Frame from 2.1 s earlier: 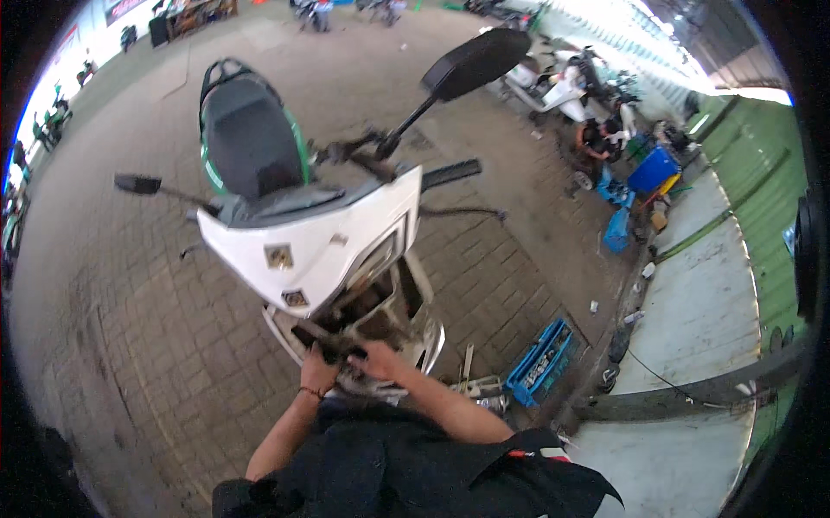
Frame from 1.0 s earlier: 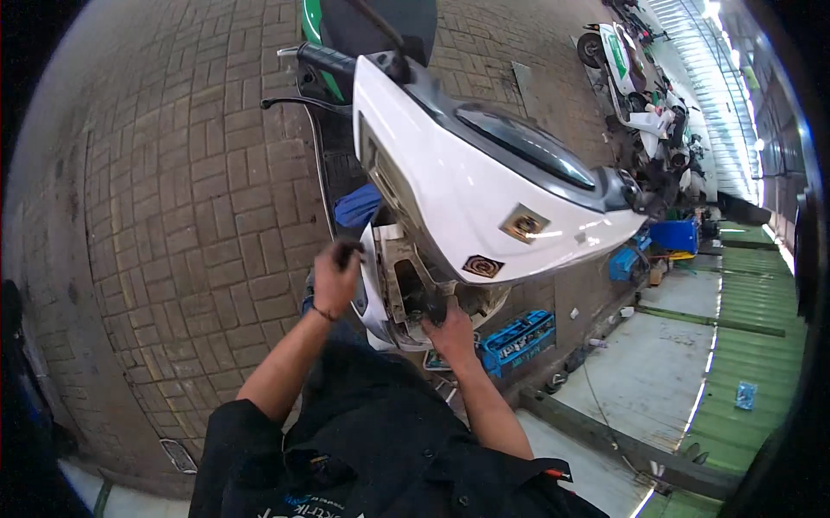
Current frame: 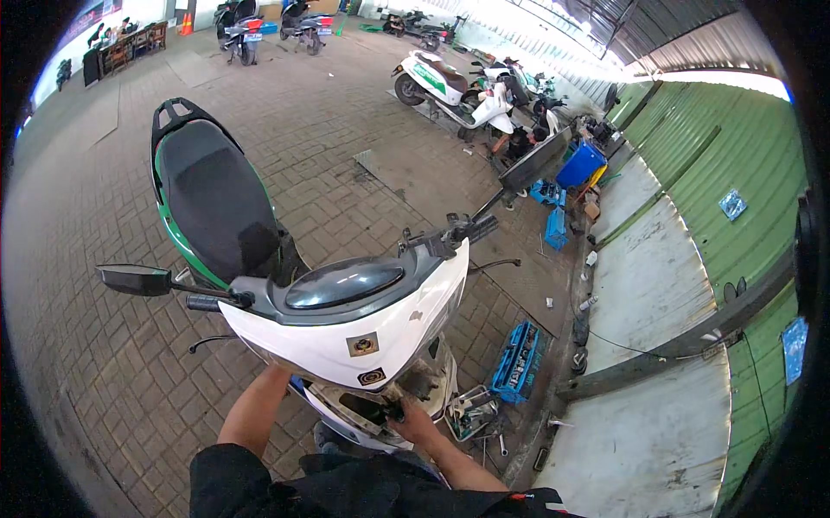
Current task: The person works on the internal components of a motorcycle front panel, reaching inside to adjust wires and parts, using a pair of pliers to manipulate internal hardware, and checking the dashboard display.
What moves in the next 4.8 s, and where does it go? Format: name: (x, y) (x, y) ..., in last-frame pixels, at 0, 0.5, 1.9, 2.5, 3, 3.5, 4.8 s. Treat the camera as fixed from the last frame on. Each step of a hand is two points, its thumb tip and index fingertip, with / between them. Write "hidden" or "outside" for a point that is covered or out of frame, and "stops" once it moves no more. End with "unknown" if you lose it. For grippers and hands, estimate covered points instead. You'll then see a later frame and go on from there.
left hand: (302, 347)/(296, 337) (329, 274)/(323, 267) (408, 223)/(416, 233) (402, 222)/(408, 229) (404, 216)/(410, 227) (402, 220)/(408, 229) (408, 226)/(414, 233)
right hand: (388, 420)/(400, 398) (388, 419)/(400, 399) (387, 420)/(397, 411) (384, 421)/(403, 404) (384, 420)/(391, 403) (370, 416)/(386, 407) (373, 415)/(379, 410)

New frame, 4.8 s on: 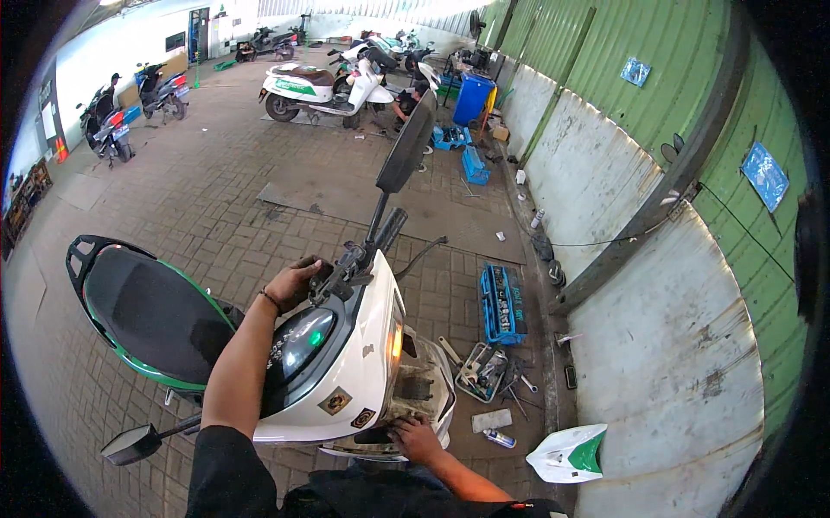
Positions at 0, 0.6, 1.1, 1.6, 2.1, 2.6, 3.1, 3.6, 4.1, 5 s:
small black electrical part: (396, 429) (395, 429) (392, 429) (394, 431) (392, 428) (392, 422) (392, 426) (415, 427) (412, 427) (406, 427)
left hand: (320, 262)/(331, 264) (320, 261)/(330, 263) (322, 262)/(331, 267) (324, 262)/(334, 268) (318, 267)/(325, 263) (311, 273)/(321, 261) (300, 262)/(314, 260) (284, 366)/(279, 361) (306, 416)/(304, 412) (308, 402)/(303, 395)
right hand: (392, 438)/(394, 429) (392, 436)/(394, 431) (393, 437)/(394, 430) (393, 436)/(396, 430) (388, 439)/(391, 432) (383, 435)/(387, 431) (382, 438)/(387, 434) (410, 434)/(417, 420) (411, 434)/(415, 411) (403, 440)/(410, 418)

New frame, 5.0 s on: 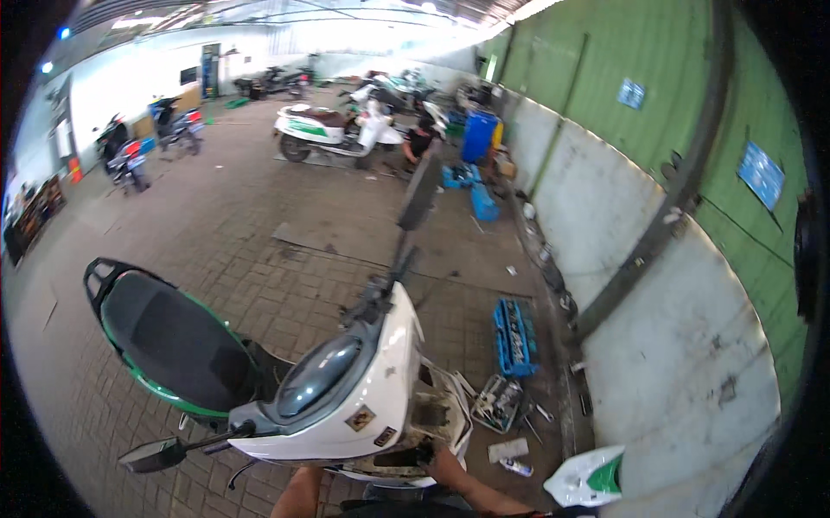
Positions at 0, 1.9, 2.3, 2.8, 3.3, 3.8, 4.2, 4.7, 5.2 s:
small black electrical part: (424, 452) (591, 398) (578, 475) (578, 417) (544, 354) (518, 301) hidden hidden hidden
left hand: (326, 430)/(322, 424) (574, 344)/(566, 345) (625, 353)/(634, 348) (620, 339)/(626, 333) (524, 242)/(533, 236) (494, 176)/(498, 175) (472, 153)/(474, 155) (418, 149)/(411, 146) (376, 137)/(372, 138)
right hand: (421, 464)/(428, 443) (586, 401)/(588, 402) (573, 471)/(572, 475) (575, 417)/(575, 419) (541, 352)/(545, 353) (514, 300)/(516, 303) (500, 271)/(500, 273) (419, 143)/(413, 141) (382, 128)/(379, 132)

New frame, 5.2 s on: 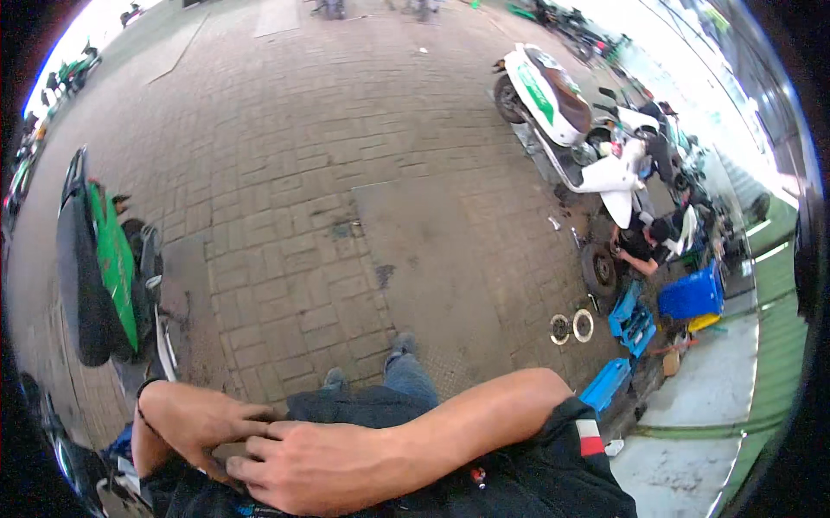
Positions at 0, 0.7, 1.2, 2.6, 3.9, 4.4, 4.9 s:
dark smartphone: hidden (447, 230) (279, 122) (231, 69) (234, 88) (242, 91) (324, 27)
left hand: (234, 480)/(285, 438) (434, 269)/(449, 240) (263, 157)/(307, 149) (223, 86)/(253, 71) (189, 135)/(219, 115) (187, 148)/(226, 128) (196, 120)/(238, 105)
right hand: (280, 494)/(273, 478) (499, 254)/(482, 246) (318, 104)/(311, 105) (250, 66)/(243, 67) (246, 88)/(222, 92) (247, 86)/(230, 89) (260, 58)/(233, 57)

